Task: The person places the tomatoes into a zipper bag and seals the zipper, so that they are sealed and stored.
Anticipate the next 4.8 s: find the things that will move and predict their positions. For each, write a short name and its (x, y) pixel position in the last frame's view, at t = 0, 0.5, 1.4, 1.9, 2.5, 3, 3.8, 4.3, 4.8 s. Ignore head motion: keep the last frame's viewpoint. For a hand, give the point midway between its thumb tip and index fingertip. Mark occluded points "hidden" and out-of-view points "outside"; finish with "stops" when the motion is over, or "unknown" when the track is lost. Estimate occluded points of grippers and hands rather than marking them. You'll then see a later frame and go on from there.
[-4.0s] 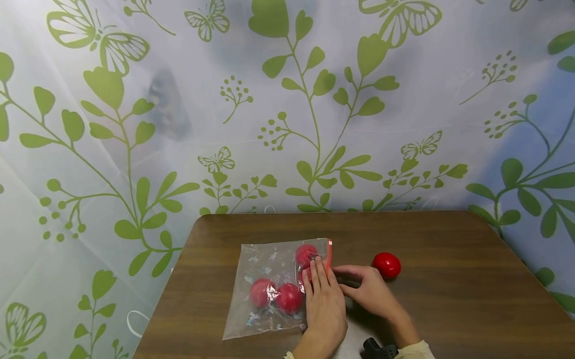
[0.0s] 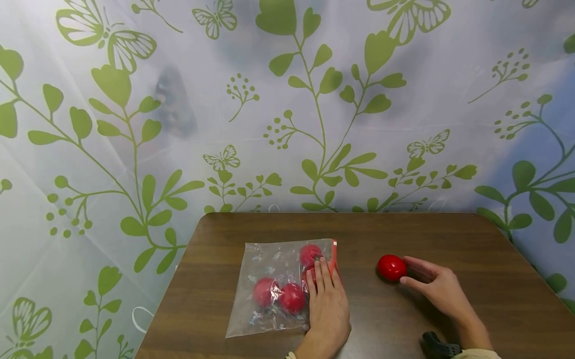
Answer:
red tomato: (391, 267) (391, 267) (393, 271) (387, 275) (376, 276) (363, 276) (341, 276) (336, 276) hidden
red tomato: (309, 277) (309, 277) (309, 277) (309, 277) (309, 277) (309, 277) (309, 277) (309, 277) (296, 277)
right hand: (407, 268) (402, 267) (404, 272) (399, 276) (387, 276) (373, 277) (350, 278) (344, 278) (334, 279)

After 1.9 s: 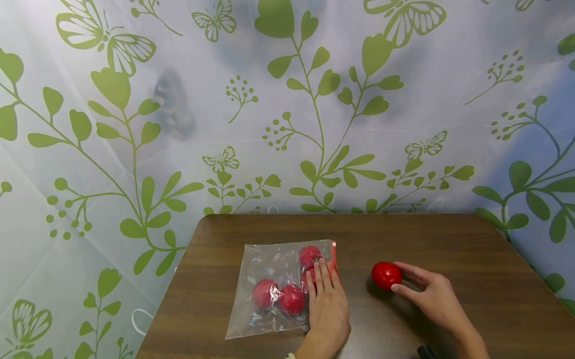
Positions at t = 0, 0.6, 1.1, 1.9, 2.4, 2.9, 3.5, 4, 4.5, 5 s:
red tomato: (386, 275) (375, 276) (362, 276) (341, 277) (336, 276) hidden hidden (307, 275) stops
red tomato: (309, 278) (309, 278) (309, 278) (309, 278) (309, 278) (295, 278) (293, 278) (289, 277) stops
right hand: (398, 276) (386, 276) (372, 277) (349, 278) (344, 278) (334, 280) stops

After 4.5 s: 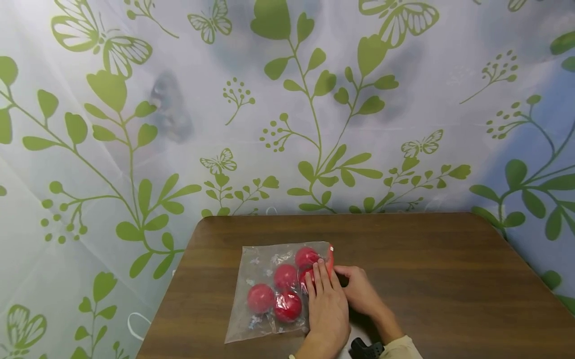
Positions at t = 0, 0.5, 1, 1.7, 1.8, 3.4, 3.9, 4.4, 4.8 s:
clear zipper bag with red seal: (280, 291) (280, 292) (281, 291) (281, 291) (281, 290) (292, 289) stops
left hand: (337, 284) (337, 285) (339, 289) (340, 288) (344, 289) (303, 227) (313, 232) (313, 244) (310, 251)
right hand: (327, 279) (330, 278) (342, 274) (358, 280) (361, 281) (352, 326) unknown

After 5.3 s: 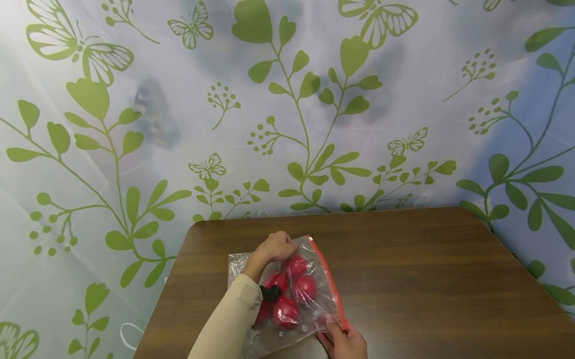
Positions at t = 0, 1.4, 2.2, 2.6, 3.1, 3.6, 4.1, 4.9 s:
clear zipper bag with red seal: (287, 295) (330, 290) (326, 291) (324, 293) stops
red tomato: (305, 289) (338, 281) (326, 287) (323, 288) stops
red tomato: (278, 285) (316, 298) (304, 309) stops
left hand: (295, 252) (302, 245) (298, 235) (295, 236) (294, 235) (297, 235) stops
right hand: (330, 319) (387, 267) (384, 263) (385, 241) (330, 233) (300, 232) stops

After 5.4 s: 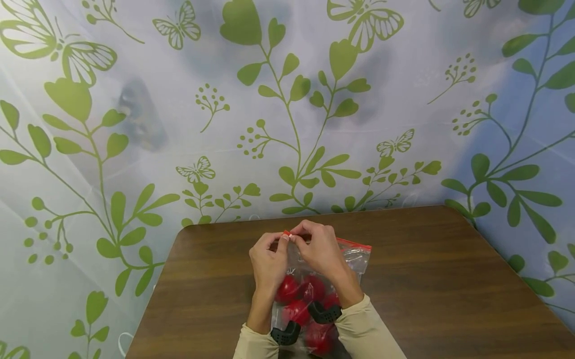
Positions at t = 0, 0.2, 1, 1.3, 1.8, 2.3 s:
left hand: (290, 236) (290, 237) (285, 238) (281, 236) (276, 236) (270, 236)
right hand: (294, 237) (293, 237) (291, 241) (301, 243) (325, 248) (353, 254)

